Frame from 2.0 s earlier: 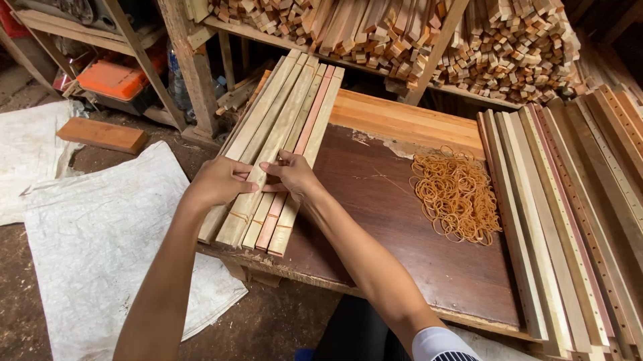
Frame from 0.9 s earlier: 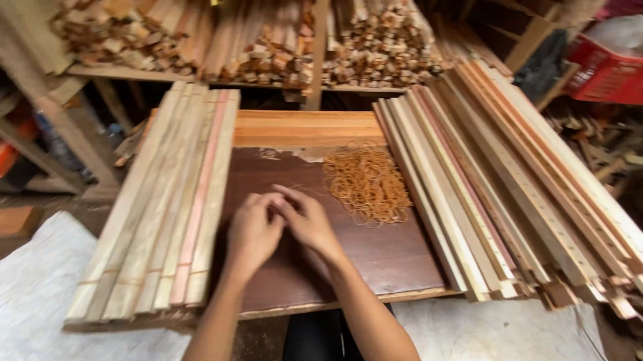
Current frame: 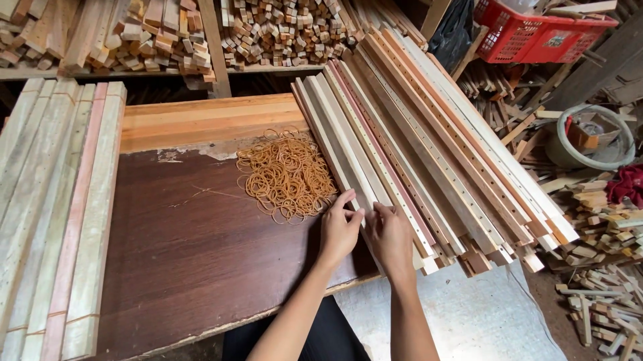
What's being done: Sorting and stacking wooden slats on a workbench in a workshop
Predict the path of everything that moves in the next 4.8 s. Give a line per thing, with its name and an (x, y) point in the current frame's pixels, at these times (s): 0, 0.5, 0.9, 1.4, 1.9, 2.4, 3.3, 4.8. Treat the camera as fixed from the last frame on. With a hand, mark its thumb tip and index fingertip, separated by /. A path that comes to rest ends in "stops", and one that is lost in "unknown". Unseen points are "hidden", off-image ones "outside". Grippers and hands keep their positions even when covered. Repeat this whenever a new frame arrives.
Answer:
gray-streaked wooden slat: (344, 160) (283, 175) (217, 201) (215, 196) (215, 196) (215, 196) (215, 196) (213, 205)
orange wooden slat: hidden (334, 179) (334, 179) (334, 179) (334, 179) (335, 167) (336, 164) (214, 203)
grayish-beige wooden slat: hidden (339, 170) (339, 170) (339, 170) (332, 164) (321, 168) (328, 174) (328, 174)
left hand: (360, 211)/(353, 192) (302, 227)/(286, 200) (231, 246)/(220, 226) (256, 229)/(241, 205) (375, 249)/(371, 236) (358, 247)/(353, 241) (371, 208)/(349, 208) (237, 255)/(227, 238)
right hand: (369, 215)/(372, 208) (305, 227)/(303, 204) (239, 247)/(238, 230) (289, 234)/(283, 229) (383, 246)/(383, 220) (372, 238)/(368, 225) (376, 229)/(375, 219) (248, 252)/(242, 236)

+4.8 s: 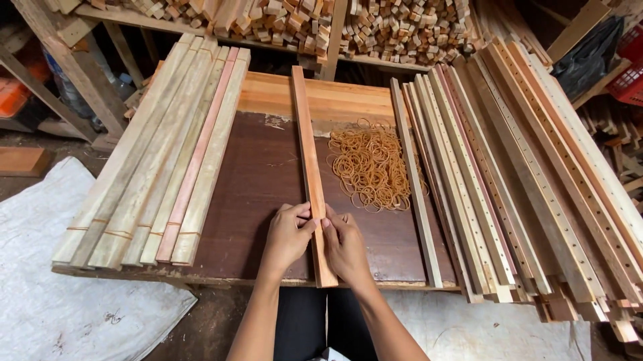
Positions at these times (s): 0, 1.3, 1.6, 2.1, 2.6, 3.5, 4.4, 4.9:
gray-streaked wooden slat: (307, 170) (282, 187) (212, 169) (239, 174) (219, 181) (227, 179) (212, 183) (211, 185)
orange wooden slat: (311, 168) (280, 181) (212, 159) (241, 166) (222, 171) (230, 170) (213, 173) (212, 176)
tan rubber band: (343, 166) (325, 166) outside hidden hidden hidden hidden hidden
left hand: (316, 220)/(309, 203) (240, 231)/(239, 219) (130, 193)/(150, 171) (261, 184)/(267, 139) (334, 168)/(327, 159) (337, 172)/(332, 160) (335, 173)/(349, 145) (341, 174)/(337, 162)
right hand: (326, 221)/(322, 206) (307, 147)/(306, 152) (356, 127)/(354, 129) (365, 137)/(355, 140) (372, 138)/(357, 142) (378, 137)/(377, 135) (337, 164)/(339, 161) (390, 200)/(370, 180)

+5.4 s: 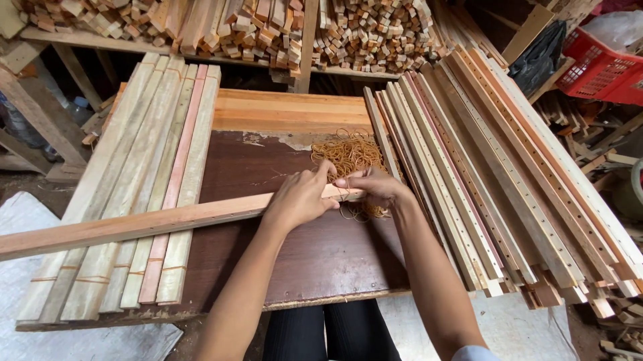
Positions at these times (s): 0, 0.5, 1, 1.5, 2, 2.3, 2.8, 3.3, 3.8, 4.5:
gray-streaked wooden slat: (191, 224) (182, 228) (220, 168) (303, 142) (264, 187) (228, 188) (210, 197) (222, 195) stops
orange wooden slat: (191, 215) (182, 219) (220, 158) (307, 142) (263, 178) (228, 178) (210, 188) (222, 187) stops
left hand: (334, 210)/(332, 179) (338, 220)/(330, 184) (335, 210)/(302, 199) (319, 198)/(289, 180) (211, 213)/(218, 190) (141, 212)/(155, 184) (343, 182)/(335, 150) (348, 177)/(329, 166) stops
right hand: (340, 184)/(343, 187) (331, 195)/(339, 212) (360, 207)/(358, 223) (352, 204)/(316, 214) (384, 139)/(375, 147) (363, 147)/(365, 142) (361, 152)/(362, 145) (356, 173)/(358, 167) (351, 180)/(353, 181) (382, 154)/(388, 141)

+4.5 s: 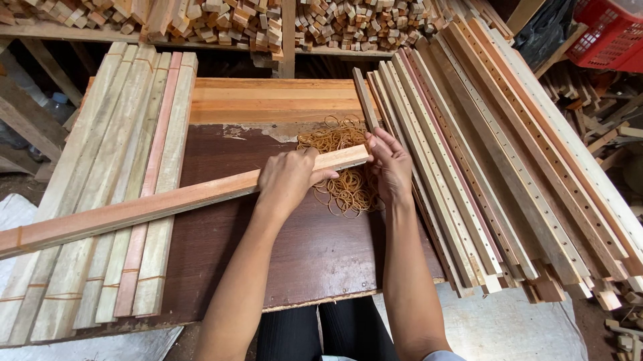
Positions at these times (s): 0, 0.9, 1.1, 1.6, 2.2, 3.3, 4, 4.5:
gray-streaked wooden slat: (191, 204) (184, 213) (183, 218) (174, 197) (240, 124) (141, 212) (118, 174) hidden
orange wooden slat: (191, 194) (185, 202) (183, 206) (174, 184) (248, 116) (149, 203) (120, 169) (132, 163)
left hand: (333, 177)/(312, 168) (336, 167)/(327, 149) (333, 179)/(329, 159) (335, 218)/(327, 198) (328, 195)/(269, 165) (158, 312)/(151, 259) (96, 253)/(94, 232) (99, 253)/(106, 230)
right hand: (370, 145)/(378, 130) (367, 198)/(337, 212) (380, 181)/(360, 172) (354, 194)/(353, 200) (337, 212)/(332, 198) (145, 261)/(157, 217) (116, 212)/(133, 194) (101, 217)/(128, 211)

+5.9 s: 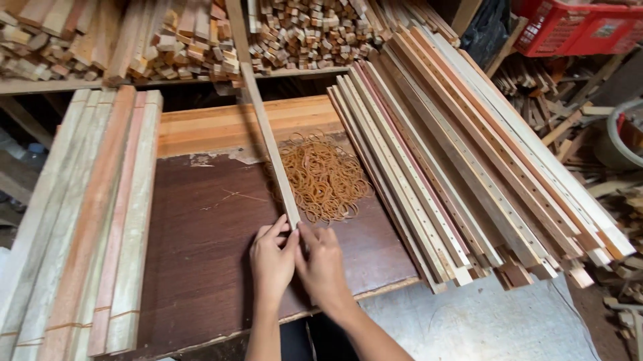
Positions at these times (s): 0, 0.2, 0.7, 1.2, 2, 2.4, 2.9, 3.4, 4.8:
grayish-beige wooden slat: (278, 170) (270, 178) (268, 189) (273, 193) (273, 193) (267, 190) (262, 197) (271, 204) (178, 212)
cream-white wooden slat: (387, 175) (387, 175) (387, 175) (387, 175) (380, 170) (338, 170) (247, 201) (255, 204) (169, 203)
left hand: (294, 234)/(286, 217) (279, 235)/(274, 218) (275, 240)/(271, 223) (394, 231)/(387, 209) (394, 237)/(384, 209) (308, 255)/(286, 213) (275, 233)/(267, 220) (289, 238)/(269, 221) (181, 217)/(177, 179)
right hand: (296, 244)/(299, 223) (282, 248)/(285, 224) (275, 255)/(281, 233) (405, 222)/(407, 204) (403, 224)/(400, 213) (367, 222)/(369, 210) (284, 236)/(283, 218) (290, 231)/(280, 220) (293, 156)/(310, 147)

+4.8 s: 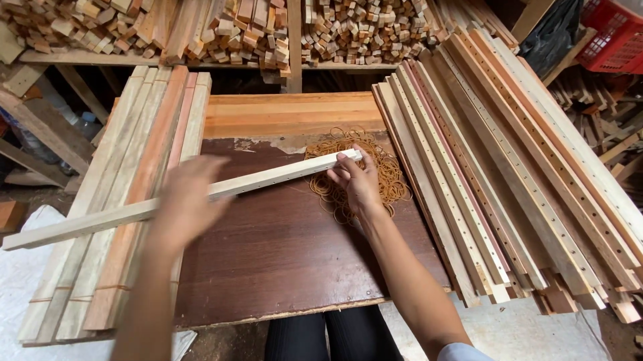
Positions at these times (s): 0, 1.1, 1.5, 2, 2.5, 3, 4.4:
grayish-beige wooden slat: (221, 195) (215, 199) (218, 201) (215, 204) (213, 205) (213, 206) (193, 188)
cream-white wooden slat: (221, 187) (216, 192) (219, 195) (215, 197) (213, 197) (213, 198) (193, 174)
left hand: (229, 201)/(228, 164) (334, 177)/(328, 170) (339, 187)/(333, 178) (338, 186)/(333, 178) (336, 188)/(331, 176) (336, 189)/(332, 178) (350, 218)/(357, 186)
right hand: (339, 153)/(354, 145) (363, 147)/(353, 154) (341, 166)/(343, 155) (343, 162)/(346, 154) (364, 151)/(371, 145) (369, 154)/(375, 142) (372, 199)/(364, 197)

